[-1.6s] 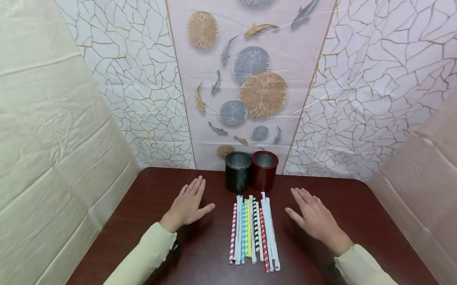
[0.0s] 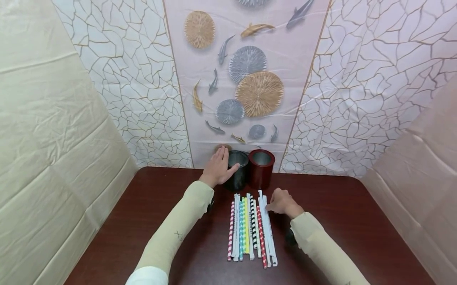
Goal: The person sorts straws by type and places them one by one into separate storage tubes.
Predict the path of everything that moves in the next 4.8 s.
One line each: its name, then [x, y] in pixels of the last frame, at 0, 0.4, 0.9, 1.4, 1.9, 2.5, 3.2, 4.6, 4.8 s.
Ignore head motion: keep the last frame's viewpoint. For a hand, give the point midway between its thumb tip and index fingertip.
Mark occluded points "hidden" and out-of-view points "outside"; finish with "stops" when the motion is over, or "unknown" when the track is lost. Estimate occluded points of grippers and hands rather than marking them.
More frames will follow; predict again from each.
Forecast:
white paper-wrapped straw: [271, 230] [271, 231] [271, 231] [272, 229] [273, 215] [271, 180] [254, 130] [231, 161] [231, 161]
right hand: [273, 208] [274, 209] [273, 209] [272, 206] [273, 193] [273, 158] [264, 114] [259, 135] [265, 141]

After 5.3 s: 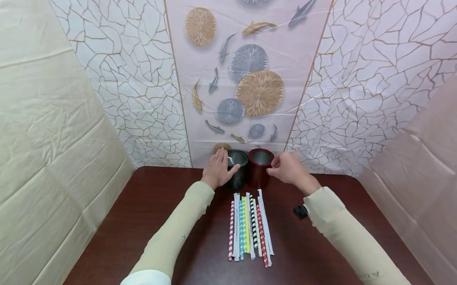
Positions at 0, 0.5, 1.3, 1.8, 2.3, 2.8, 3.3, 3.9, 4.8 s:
white paper-wrapped straw: [266, 222] [266, 222] [266, 222] [267, 222] [268, 221] [270, 216] [274, 201] [272, 171] [255, 131]
right hand: [274, 169] [274, 194] [270, 204] [267, 204] [268, 203] [269, 197] [273, 184] [271, 154] [261, 118]

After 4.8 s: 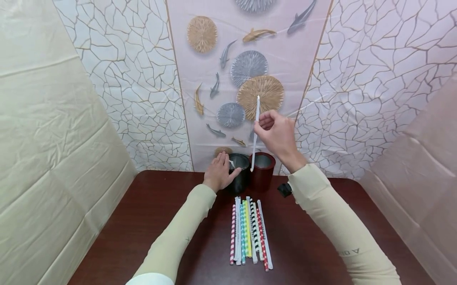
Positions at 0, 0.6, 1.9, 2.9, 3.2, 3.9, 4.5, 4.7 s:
white paper-wrapped straw: [256, 134] [245, 134] [242, 163] stops
right hand: [262, 121] [252, 128] [256, 150] [275, 200] [271, 211] [268, 217] stops

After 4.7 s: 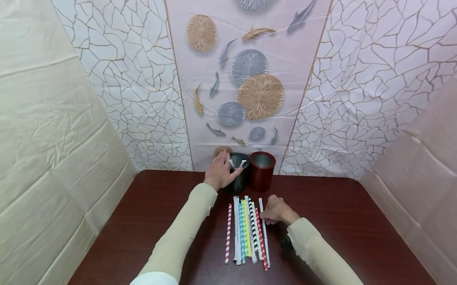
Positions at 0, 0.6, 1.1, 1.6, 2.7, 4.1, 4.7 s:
white paper-wrapped straw: [265, 233] [269, 231] [273, 215] [273, 186] [260, 127] [243, 161] [243, 161]
right hand: [267, 217] [269, 215] [272, 201] [275, 173] [266, 122] [249, 141] [262, 146]

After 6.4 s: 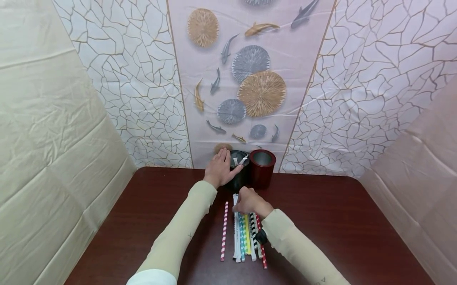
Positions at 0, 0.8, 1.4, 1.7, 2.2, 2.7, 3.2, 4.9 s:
white paper-wrapped straw with print: [236, 226] [234, 227] [235, 227] [236, 226] [238, 224] [248, 218] [261, 202] [257, 118]
right hand: [239, 209] [237, 209] [237, 211] [238, 211] [240, 211] [249, 207] [263, 189] [263, 117]

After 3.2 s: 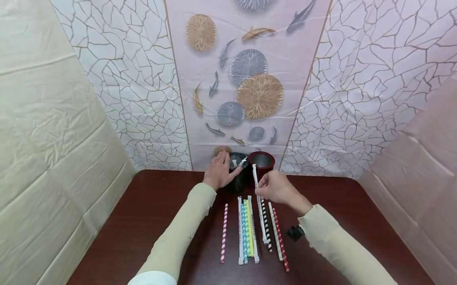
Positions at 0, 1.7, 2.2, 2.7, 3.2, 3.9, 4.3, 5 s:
white paper-wrapped straw with print: [260, 203] [255, 120] [248, 133] [245, 158] stops
right hand: [262, 190] [260, 119] [255, 130] [251, 138] [262, 145] [266, 179] [264, 200] [259, 215]

